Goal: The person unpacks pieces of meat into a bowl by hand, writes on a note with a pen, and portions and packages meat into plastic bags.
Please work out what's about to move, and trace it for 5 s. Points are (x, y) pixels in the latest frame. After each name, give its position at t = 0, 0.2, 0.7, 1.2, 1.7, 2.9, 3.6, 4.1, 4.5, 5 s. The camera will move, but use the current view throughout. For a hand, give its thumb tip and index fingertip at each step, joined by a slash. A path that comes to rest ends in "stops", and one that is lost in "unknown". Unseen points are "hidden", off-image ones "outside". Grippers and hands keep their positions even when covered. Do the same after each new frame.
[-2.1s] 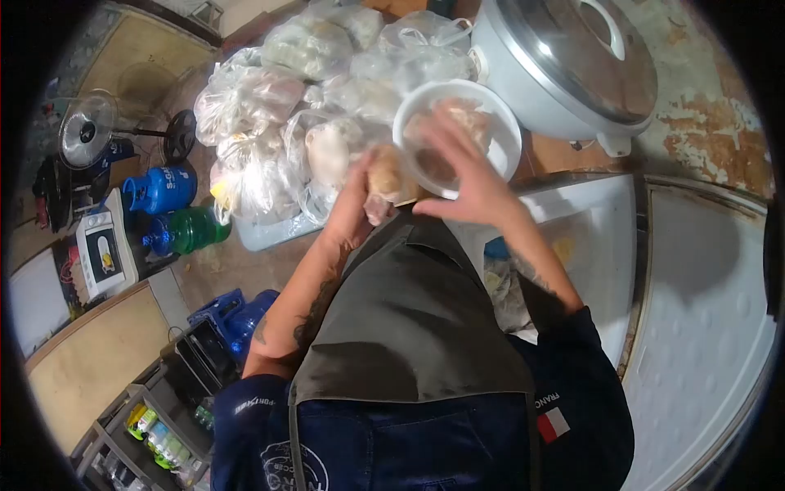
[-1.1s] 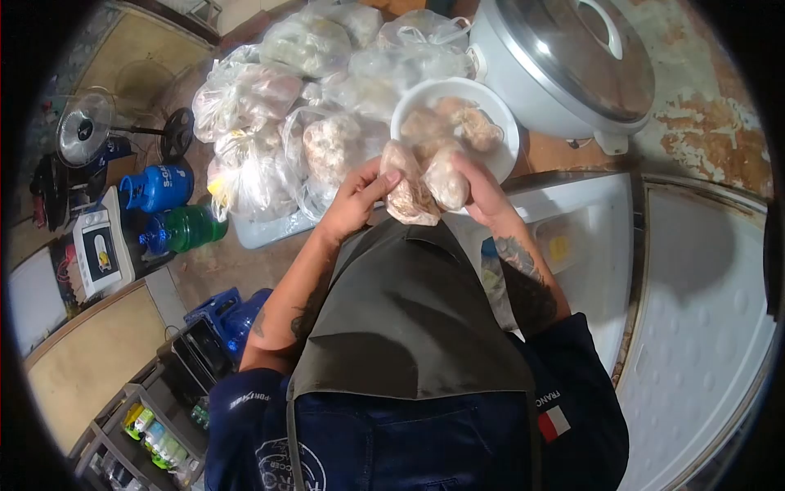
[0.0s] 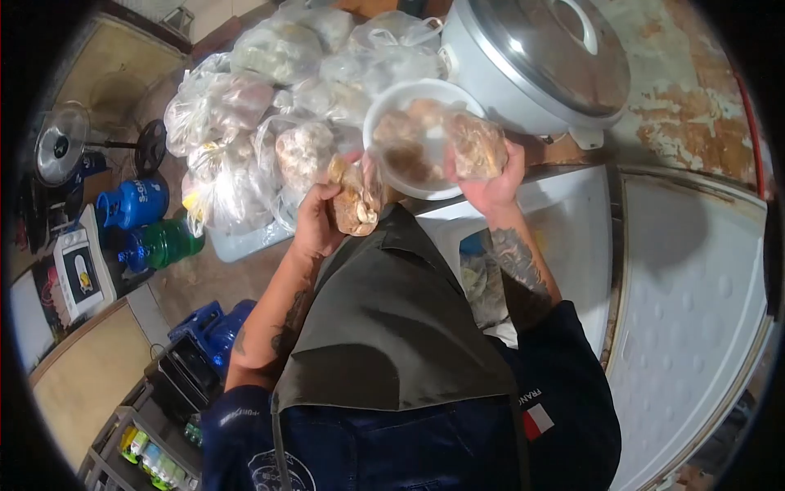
chicken drumstick: (355, 196) (369, 187) (369, 188) (370, 190) (370, 192) (371, 183) (317, 125) (343, 150) stops
frozen chicken chunk: (476, 147) (469, 153) (404, 182) (400, 197) (426, 178) (422, 169) (420, 164) (394, 177) (385, 195) (384, 230)
left hand: (337, 187)/(361, 154) (347, 164)/(351, 138) (405, 210)/(379, 142) (399, 224)/(389, 157) (390, 208)/(372, 153) (400, 208)/(365, 147) (408, 203)/(365, 133) (413, 206)/(372, 150) (403, 225)/(378, 172) (390, 252)/(378, 188)
right hand: (510, 140)/(460, 123) (498, 145)/(448, 131) (417, 214)/(426, 158) (422, 224)/(413, 165) (467, 166)/(420, 148) (449, 161)/(434, 128) (447, 149)/(437, 128) (391, 182)/(408, 153) (390, 191)/(406, 164) (390, 224)/(383, 208)

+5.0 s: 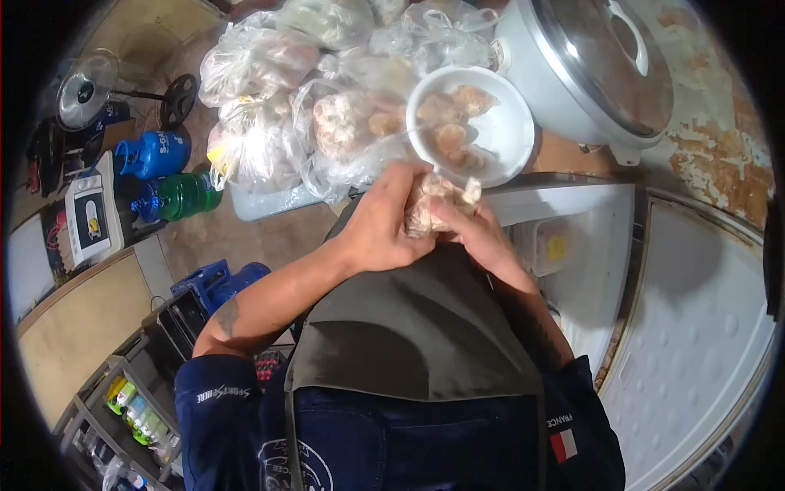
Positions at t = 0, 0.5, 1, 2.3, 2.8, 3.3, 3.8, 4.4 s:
frozen chicken chunk: (435, 204) (408, 243) (414, 217) (408, 185) (320, 212) (341, 198) (355, 178) (339, 183)
left hand: (427, 230)/(425, 164) (398, 277)/(398, 213) (403, 253)/(406, 177) (395, 196)/(403, 181) (288, 185)/(316, 188) (310, 184)/(334, 178) (326, 160)/(346, 158) (316, 170)/(325, 168)
right hand: (435, 200)/(426, 185) (407, 262)/(402, 235) (451, 183)/(413, 225) (423, 211)/(419, 188) (493, 143)/(494, 127) (478, 111)/(481, 96) (495, 110)/(505, 97) (499, 139)/(501, 140)

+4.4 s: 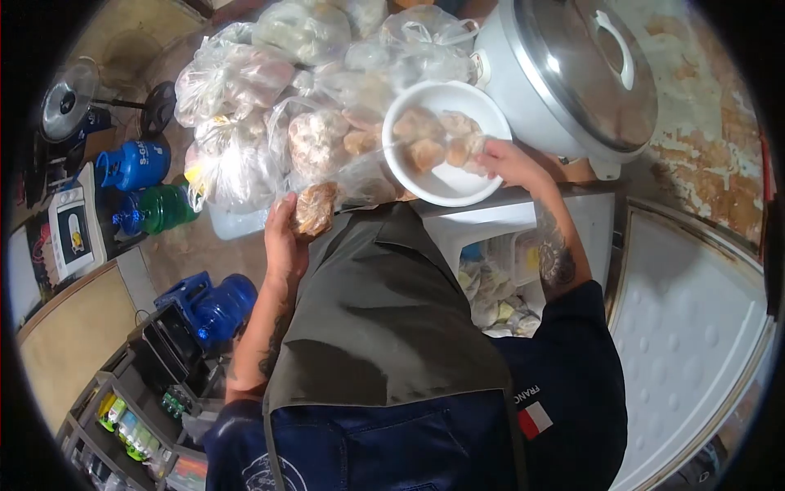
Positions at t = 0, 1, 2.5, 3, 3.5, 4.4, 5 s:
frozen chicken chunk: (314, 209) (326, 212) (380, 228) (362, 225) (346, 204) hidden hidden
small chicken piece: (426, 153) (469, 159) (450, 159) (460, 156) (433, 157) (472, 157) (475, 162)
left hand: (291, 197)/(301, 194) (301, 196)/(312, 193) (382, 198)/(371, 173) (345, 195)/(356, 196) (308, 190)/(328, 183) (365, 145)/(372, 132) (346, 176)/(343, 160)
right hand: (476, 158)/(478, 158) (470, 164)/(472, 144) (454, 165)/(466, 138) (468, 155)/(474, 138) (376, 219)/(383, 169) (459, 171)/(492, 140) (358, 148)/(353, 117)

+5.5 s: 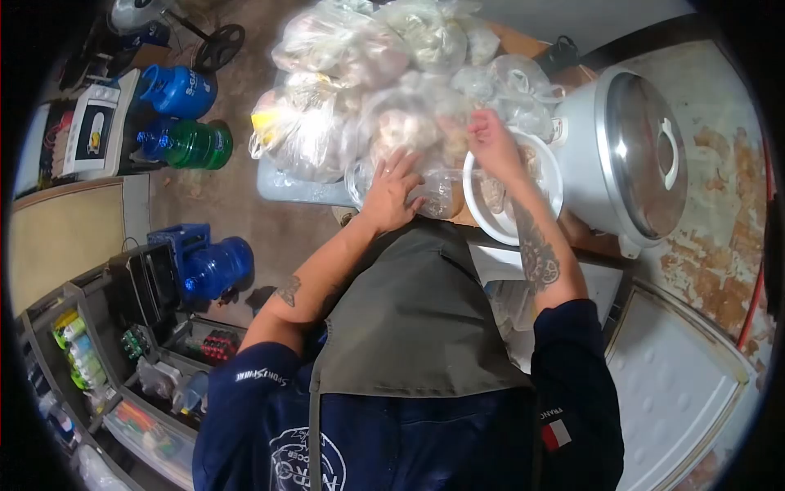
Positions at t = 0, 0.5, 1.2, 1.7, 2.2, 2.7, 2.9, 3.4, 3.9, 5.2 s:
chicken drumstick: (454, 133) (454, 130) (542, 168) (531, 177) stops
clear bag of frozen chicken: (402, 133) (402, 131) (415, 144) (415, 144) (402, 131) (400, 131) (415, 133) (412, 97) (409, 149) (427, 134)
translucent carrier bag with yellow note: (423, 190) (423, 190) (423, 190) (423, 190) (381, 175) (393, 184) (398, 185) (430, 185) (423, 195) (419, 202)
left hand: (418, 201)/(421, 183) (416, 202)/(416, 185) (503, 166)/(502, 147) (365, 180)/(369, 181) (354, 165)/(347, 168) (407, 172)/(391, 113) (422, 171)/(394, 112) (401, 72)/(421, 88) (382, 168)/(368, 146) (400, 187)/(404, 169)
right hand: (458, 142)/(469, 119) (456, 135)/(466, 117) (556, 163)/(559, 142) (547, 179)/(549, 172) (401, 151)/(427, 128) (401, 198)/(422, 181) (402, 213)/(410, 202) (481, 241)/(489, 229) (491, 220)/(507, 206) (467, 250)/(461, 237)

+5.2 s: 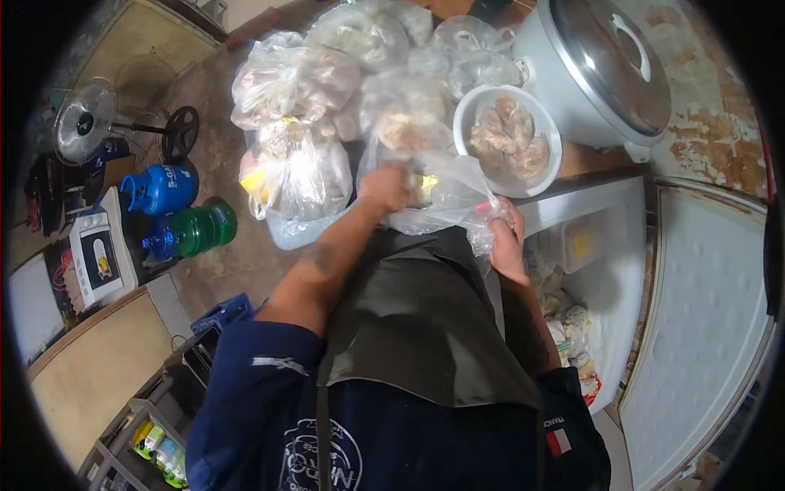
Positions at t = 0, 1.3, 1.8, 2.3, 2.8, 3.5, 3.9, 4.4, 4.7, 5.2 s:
clear bag of frozen chicken: (407, 128) (407, 128) (407, 128) (411, 127) (425, 165) (481, 132) (516, 153) (516, 153) (516, 153) (528, 154)
translucent carrier bag with yellow note: (429, 194) (447, 181) (415, 191) (433, 185) (422, 184) (421, 177) (429, 173) (414, 146) (415, 146) (403, 136)
left hand: (406, 187)/(401, 169) (463, 212)/(468, 202) (550, 363)/(563, 352) (403, 140)/(399, 106) (420, 189)/(409, 159) (474, 119)/(467, 106) (399, 180)/(398, 153) (385, 171)/(379, 136) (366, 144)/(384, 120) (518, 174)/(528, 137)
right hand: (492, 220)/(481, 211) (477, 227)/(482, 217) (472, 221)/(474, 203) (474, 235)/(467, 207) (456, 215)/(456, 208) (442, 192)/(444, 185) (477, 214)/(477, 200) (444, 215)/(437, 189) (437, 220)/(429, 199) (456, 207)/(458, 193)

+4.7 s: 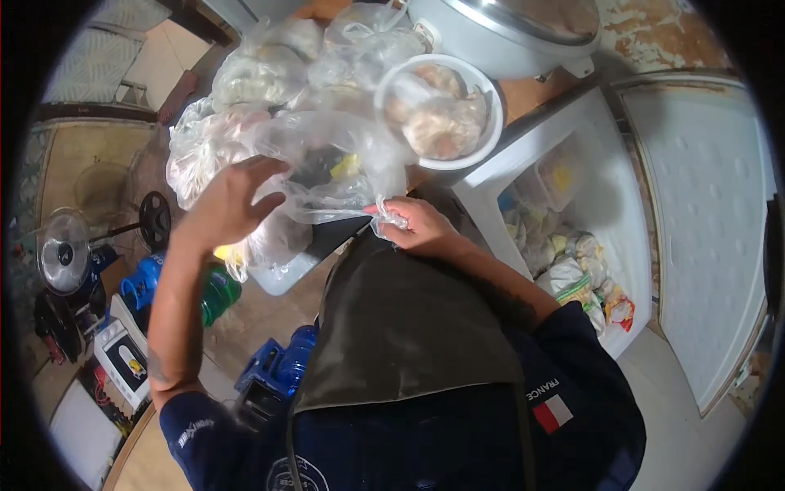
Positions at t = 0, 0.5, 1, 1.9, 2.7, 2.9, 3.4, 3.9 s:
clear bag of frozen chicken: (444, 125) (457, 118) (426, 124) (443, 125) stops
translucent carrier bag with yellow note: (337, 166) (323, 159) (363, 186) (364, 149) (306, 152) (326, 154) (321, 130) (361, 171)
left hand: (279, 197)/(286, 166) (453, 144)/(451, 101) (403, 142)/(418, 99) (374, 95)/(360, 95) (263, 178)/(260, 158) (265, 212)/(275, 192) (254, 145)/(287, 121) (341, 87)/(328, 71)
right hand: (386, 227)/(370, 210) (406, 202)/(405, 185) (433, 188)/(422, 168) (431, 190)/(433, 159) (310, 194)/(303, 176) (300, 232)/(258, 204) (278, 171)/(270, 128) (402, 48)/(388, 37)

